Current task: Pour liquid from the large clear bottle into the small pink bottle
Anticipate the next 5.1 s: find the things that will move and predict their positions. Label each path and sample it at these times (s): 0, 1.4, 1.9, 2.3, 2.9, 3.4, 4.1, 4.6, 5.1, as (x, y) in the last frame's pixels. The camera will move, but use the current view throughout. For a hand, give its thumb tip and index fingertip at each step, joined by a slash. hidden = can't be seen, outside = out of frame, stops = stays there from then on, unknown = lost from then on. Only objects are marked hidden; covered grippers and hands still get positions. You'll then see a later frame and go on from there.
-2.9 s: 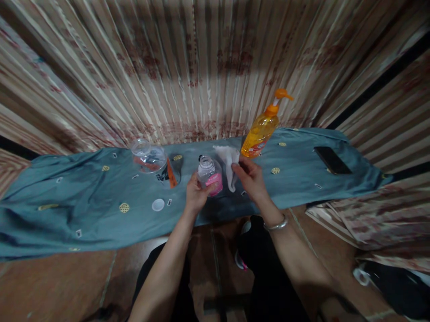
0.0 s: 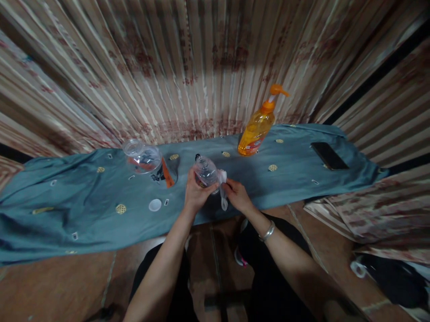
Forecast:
small clear bottle with pink label: (206, 174) hidden (195, 176) (194, 177) (192, 179) (200, 178) (206, 175) stops
right hand: (223, 183)/(217, 184) (219, 182)/(221, 188) (223, 184)/(223, 188) (219, 181)/(221, 184) (228, 181)/(227, 183) (225, 189)/(223, 178) stops

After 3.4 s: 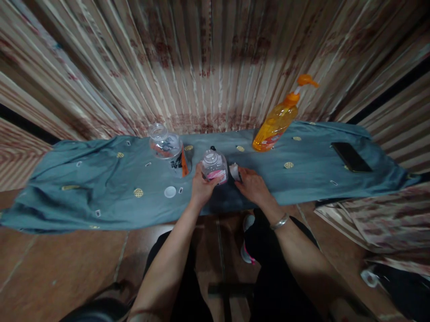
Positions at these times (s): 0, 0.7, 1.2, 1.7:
left hand: (223, 176)/(210, 162) (226, 176)/(212, 158) (200, 187)/(195, 175) unknown

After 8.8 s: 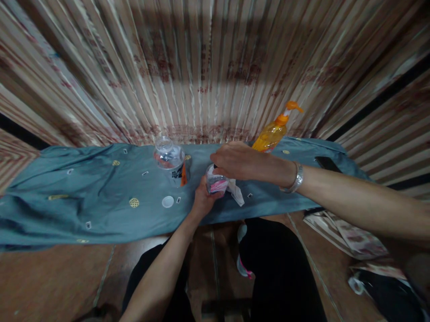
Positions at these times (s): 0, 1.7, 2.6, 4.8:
white paper tissue: (235, 191) (234, 187) (229, 172) (237, 186)
right hand: (214, 170)/(217, 166) (232, 189)/(222, 183) (228, 177)/(222, 166) (238, 184)/(229, 183)

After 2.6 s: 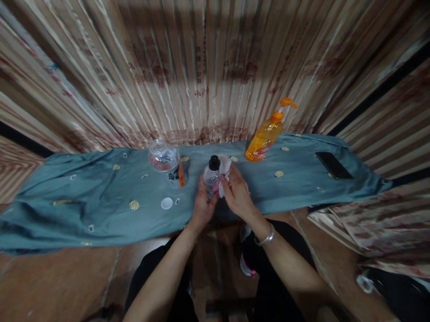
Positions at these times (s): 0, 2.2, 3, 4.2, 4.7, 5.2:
small clear bottle with pink label: (212, 179) (219, 180) (222, 188) hidden (203, 172) (207, 171)
white paper tissue: (224, 172) (235, 185) (235, 182) (224, 196) (223, 202) (228, 191)
black bottle cap: (214, 163) (220, 164) (224, 169) hidden (184, 152) (198, 152)
left hand: (218, 192)/(207, 174) (228, 189)/(211, 168) (226, 202)/(215, 176) unknown
right hand: (224, 177)/(218, 166) (235, 184)/(227, 183) (234, 183)/(226, 177) (229, 197)/(222, 197) (225, 197)/(224, 198) (222, 198)/(223, 177)

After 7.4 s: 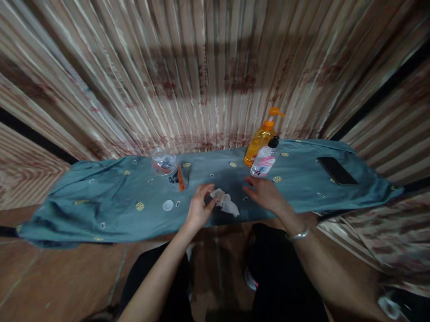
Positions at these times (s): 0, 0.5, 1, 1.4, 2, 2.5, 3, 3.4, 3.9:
white paper tissue: (225, 202) (225, 202) (225, 202) (225, 202) (225, 202) (225, 202) (225, 202) (225, 202) (218, 188)
white bottle cap: (168, 206) (166, 207) (176, 199) (170, 165) (149, 158) (161, 162) (163, 165) (171, 160) (173, 157)
large clear plastic bottle: (168, 168) (168, 168) (168, 168) (168, 168) (173, 170) (180, 174) (181, 176) (177, 177) (185, 178)
left hand: (215, 196)/(212, 185) (171, 201)/(167, 194) (184, 202)/(182, 192) (180, 188)/(140, 173) (185, 175)/(162, 162) (189, 183)/(169, 166) (190, 184)/(171, 166) (186, 182)/(164, 166) (193, 183)/(181, 173)
right hand: (245, 188)/(243, 183) (186, 213)/(184, 207) (179, 193)/(178, 196) (175, 168)/(175, 158) (166, 155)/(158, 158) (168, 166)/(175, 155) (176, 169)/(175, 162) (180, 164)/(180, 150) (217, 189)/(210, 181)

